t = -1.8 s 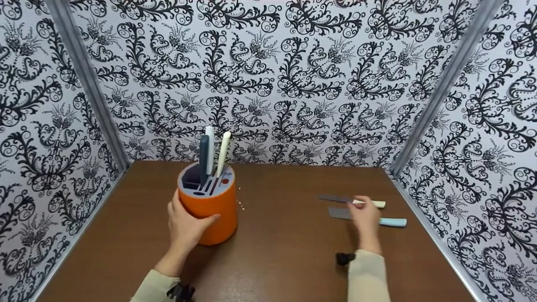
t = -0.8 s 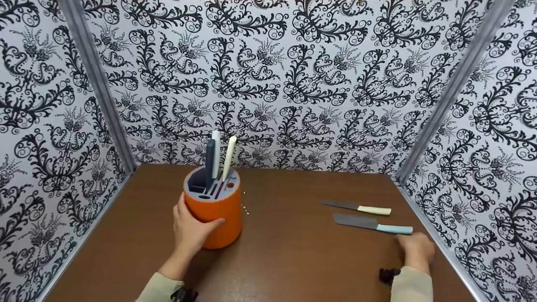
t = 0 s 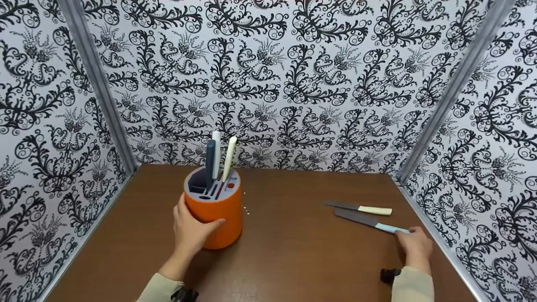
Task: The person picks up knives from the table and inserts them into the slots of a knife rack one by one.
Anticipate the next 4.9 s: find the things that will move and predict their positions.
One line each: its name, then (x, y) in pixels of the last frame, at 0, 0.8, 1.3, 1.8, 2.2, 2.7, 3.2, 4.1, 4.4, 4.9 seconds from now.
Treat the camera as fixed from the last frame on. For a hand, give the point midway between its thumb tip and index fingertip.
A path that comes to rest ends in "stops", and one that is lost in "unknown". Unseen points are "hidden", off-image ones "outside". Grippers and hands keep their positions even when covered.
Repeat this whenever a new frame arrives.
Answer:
light blue-handled broad knife: (373, 223) (370, 223) (367, 222) (352, 224) (367, 217) (378, 216) (371, 220) (350, 225) (340, 229) (319, 236)
left hand: (207, 206) (207, 207) (207, 207) (207, 206) (207, 206) (206, 207) (206, 206) (226, 211) (270, 222) (311, 232)
right hand: (407, 234) (406, 239) (396, 242) (384, 238) (399, 219) (397, 194) (380, 194) (355, 200) (344, 207) (322, 222)

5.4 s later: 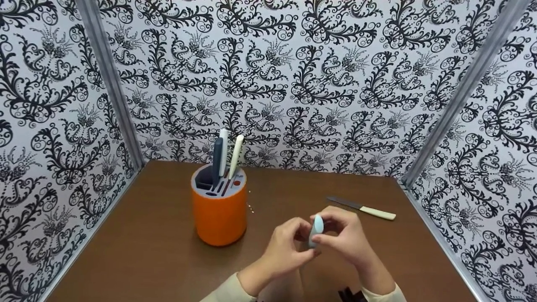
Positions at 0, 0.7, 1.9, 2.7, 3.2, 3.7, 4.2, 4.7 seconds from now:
light blue-handled broad knife: (312, 242) (309, 240) (283, 215) (225, 183) (199, 175) (205, 176) (209, 175) (219, 174)
left hand: (318, 244) (318, 240) (290, 215) (220, 178) (193, 174) (197, 172) (207, 173) (223, 172)
right hand: (314, 231) (311, 230) (315, 206) (253, 209) (239, 210) stops

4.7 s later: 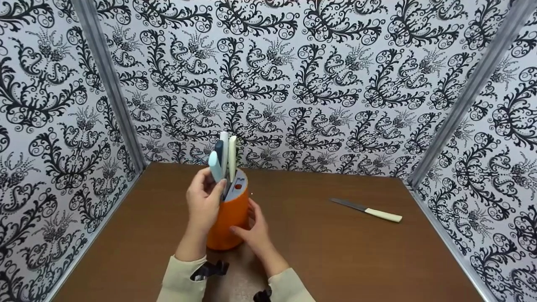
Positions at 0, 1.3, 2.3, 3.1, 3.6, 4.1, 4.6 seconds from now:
left hand: (224, 176) (209, 178) (209, 190) (210, 196) stops
right hand: (240, 213) (240, 213) (240, 213) (253, 212) (313, 203) (362, 204) (379, 214)

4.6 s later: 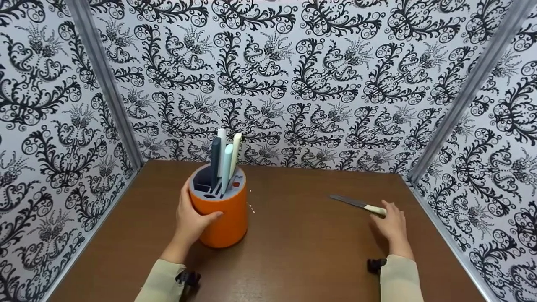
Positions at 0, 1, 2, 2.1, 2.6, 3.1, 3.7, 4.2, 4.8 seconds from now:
cream-handled narrow knife: (365, 206) (359, 206) (355, 211) (363, 213) (372, 216) (357, 224) (301, 244) (281, 253) (269, 257)
left hand: (208, 194) (209, 195) (209, 195) (209, 195) (209, 195) (200, 192) (205, 201) (263, 237) (279, 252)
right hand: (379, 210) (380, 221) (382, 201) (387, 197) (391, 195) (371, 199) (315, 217) (293, 231) (276, 243)

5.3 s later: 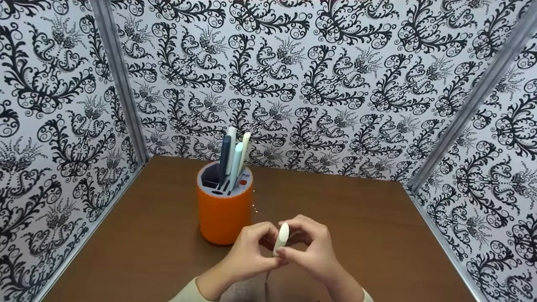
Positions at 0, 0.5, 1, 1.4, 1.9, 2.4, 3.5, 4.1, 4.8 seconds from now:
cream-handled narrow knife: (277, 250) (278, 247) (272, 243) (254, 230) (217, 208) (205, 195) (214, 187) (219, 183) (227, 175)
left hand: (287, 254) (286, 251) (281, 244) (262, 229) (221, 212) (201, 201) (215, 191) (219, 183) (223, 183)
right hand: (280, 240) (280, 239) (286, 222) (273, 217) (251, 207) (244, 206) stops

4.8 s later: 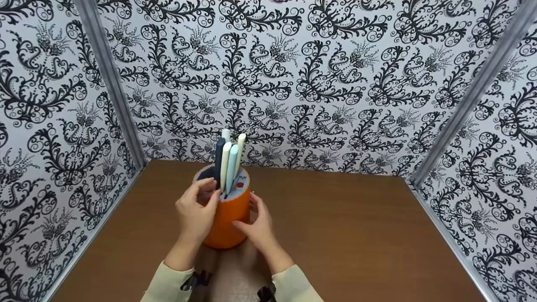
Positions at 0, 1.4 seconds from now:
left hand: (218, 187) (197, 187)

